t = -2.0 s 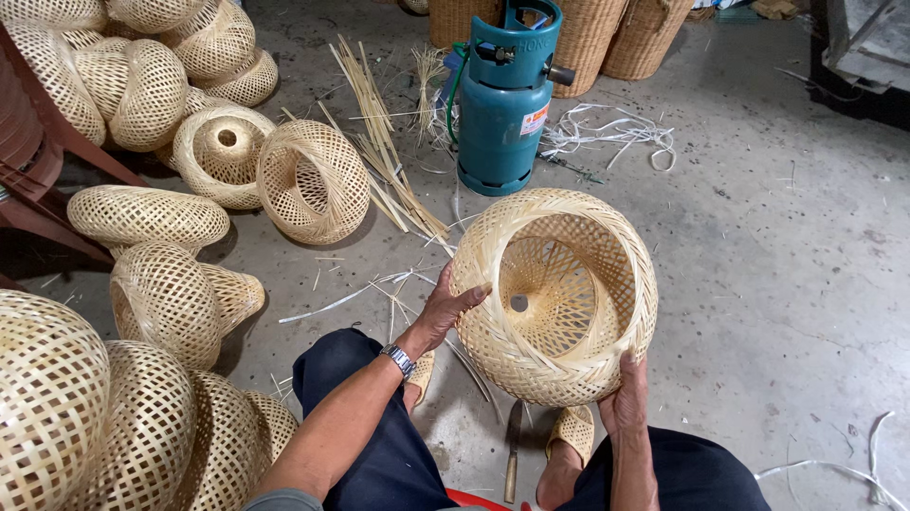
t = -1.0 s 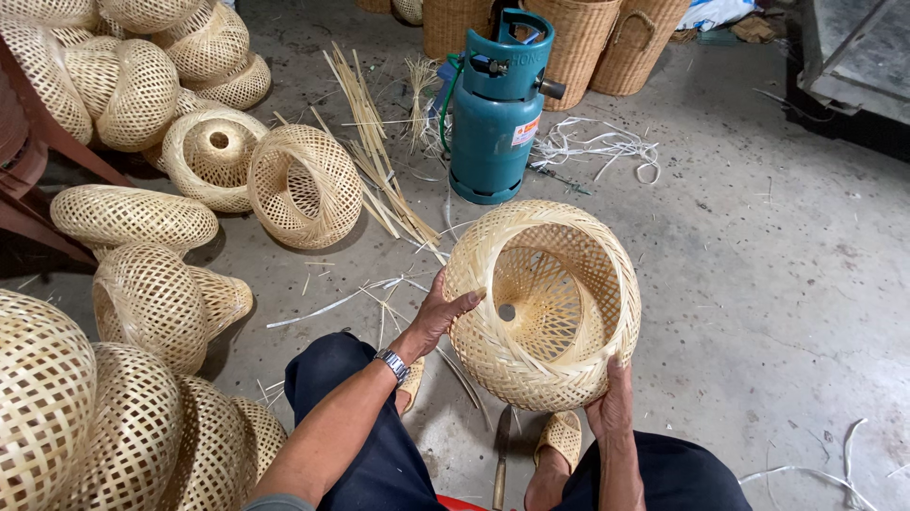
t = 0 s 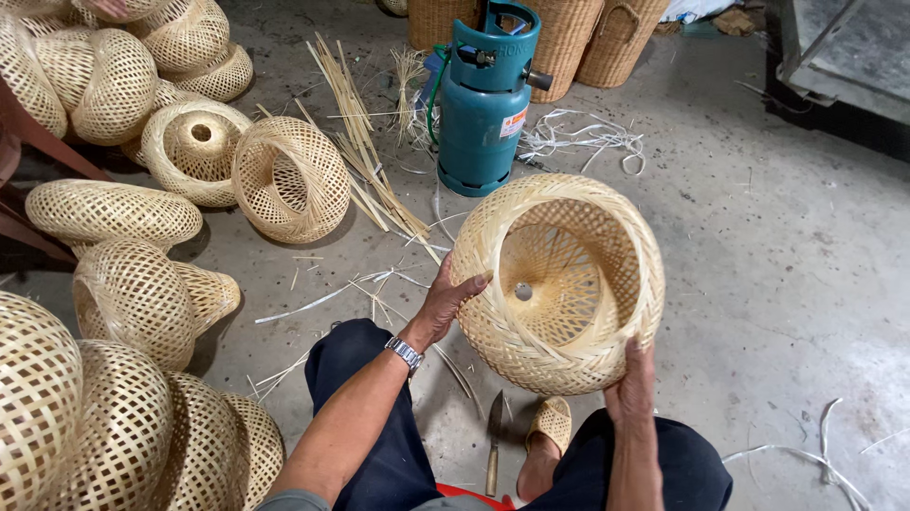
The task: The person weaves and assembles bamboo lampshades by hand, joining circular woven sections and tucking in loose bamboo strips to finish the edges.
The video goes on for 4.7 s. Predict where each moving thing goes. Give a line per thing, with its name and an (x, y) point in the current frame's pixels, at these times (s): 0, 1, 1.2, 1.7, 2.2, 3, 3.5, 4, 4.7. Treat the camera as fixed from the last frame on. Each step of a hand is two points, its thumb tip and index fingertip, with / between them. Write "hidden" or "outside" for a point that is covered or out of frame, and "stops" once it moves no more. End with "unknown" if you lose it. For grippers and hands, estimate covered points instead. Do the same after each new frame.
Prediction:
woven bamboo lampshade: (557, 284) (550, 244) (542, 243) (558, 243) (548, 247) (548, 220) (456, 199) (462, 223) (485, 226)
left hand: (481, 279)/(466, 245) (452, 270)/(443, 237) (460, 272)/(446, 241) (462, 293)/(445, 240) (473, 291)/(448, 235) (459, 280)/(447, 239) (390, 244)/(378, 222) (425, 277)/(392, 252) (425, 271)/(372, 231)
right hand: (634, 337)/(632, 309) (684, 345)/(655, 290) (619, 362)/(595, 313) (618, 349)/(634, 311) (614, 341)/(627, 311) (632, 342)/(622, 292) (572, 335)/(600, 317) (529, 292)/(560, 271) (553, 308)/(594, 270)

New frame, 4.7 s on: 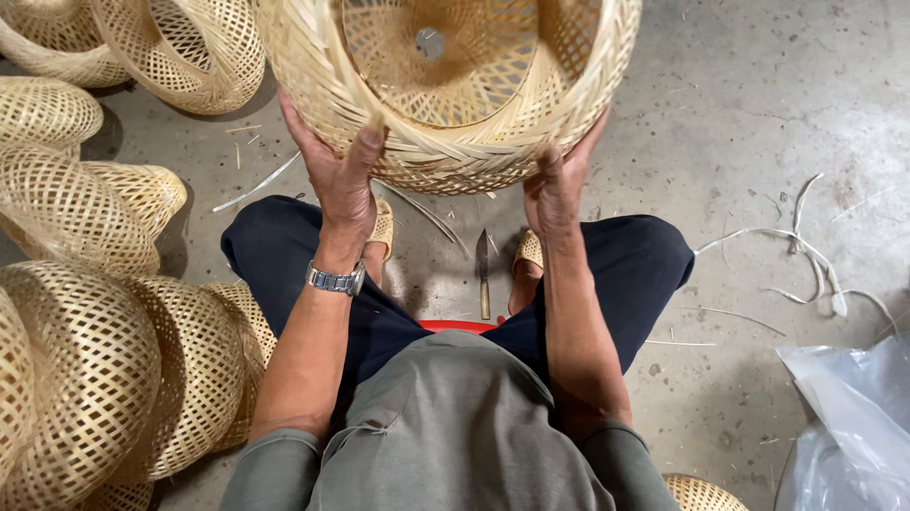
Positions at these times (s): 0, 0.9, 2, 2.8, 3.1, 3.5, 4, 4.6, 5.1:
woven bamboo lampshade: (446, 50) (444, 35) (451, 55) (470, 64) (457, 58) (422, 44) (432, 25) (448, 31) (449, 34)
left hand: (373, 137)/(289, 87) (386, 153)/(308, 100) (389, 146)/(307, 111) (410, 153)/(300, 102) (397, 145)/(296, 93) (363, 135)/(278, 92) (372, 149)/(287, 91) (389, 158)/(302, 104) (389, 153)/(302, 102)
right hand: (554, 158)/(602, 93) (521, 147)/(617, 100) (523, 149)/(618, 107) (459, 181)/(491, 177) (450, 177)/(487, 176) (493, 164)/(508, 122) (556, 127)/(592, 81) (556, 128)/(595, 92) (561, 128)/(600, 92)

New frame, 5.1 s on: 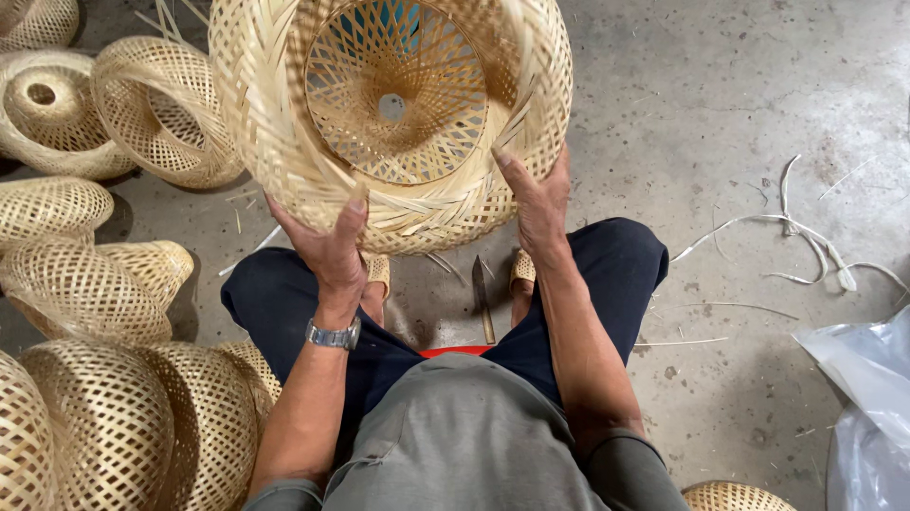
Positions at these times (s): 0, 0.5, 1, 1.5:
woven bamboo lampshade: (390, 97) (389, 95) (407, 103) (424, 110)
left hand: (355, 205)/(275, 174) (366, 204)/(275, 177) (347, 170)/(298, 166) (332, 147)/(342, 130)
right hand: (503, 156)/(536, 120) (478, 171)/(541, 126) (497, 141)/(556, 108) (574, 94)/(543, 82)

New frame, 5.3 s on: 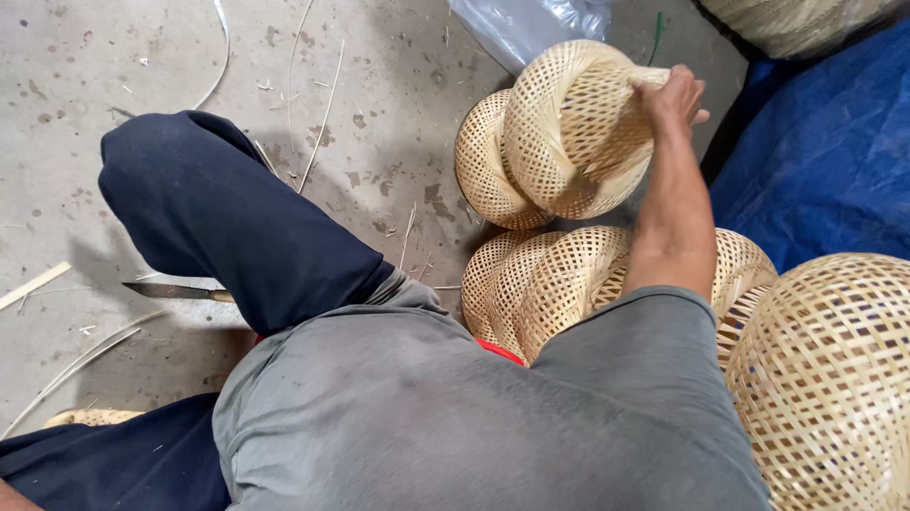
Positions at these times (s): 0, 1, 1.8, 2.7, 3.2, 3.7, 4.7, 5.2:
left hand: (12, 340)/(9, 330) (33, 313)/(23, 304) outside outside outside outside outside outside
right hand: (634, 82)/(665, 78) (276, 140)/(279, 100) (111, 296)/(57, 272) (110, 318)/(59, 298) unknown

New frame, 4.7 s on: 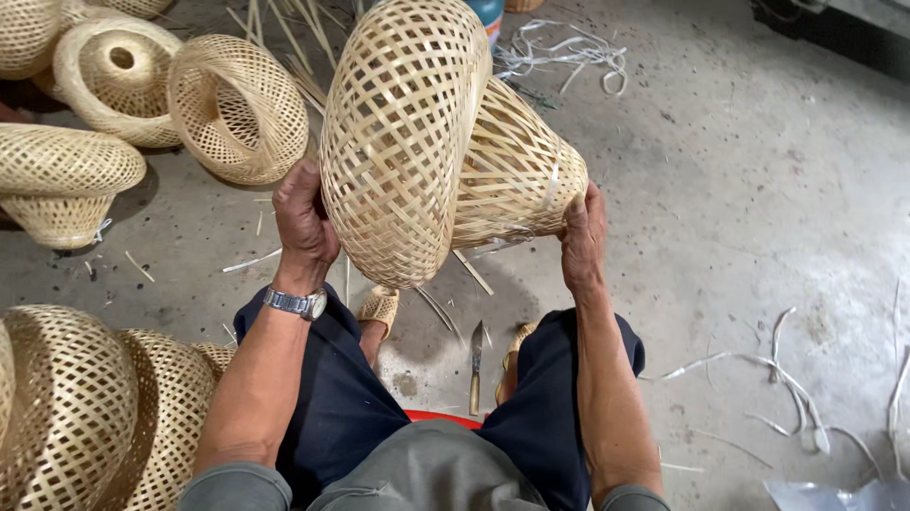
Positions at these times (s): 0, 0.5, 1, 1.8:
woven bamboo lampshade: (434, 145) (505, 171) (478, 196) (453, 212)
left hand: (305, 162)/(328, 154) (373, 180)/(408, 169) (421, 138)/(436, 136) (412, 279)/(393, 246)
right hand: (584, 198)/(573, 176) (613, 222)/(593, 198) (589, 224)/(564, 217) (451, 221)/(464, 171)

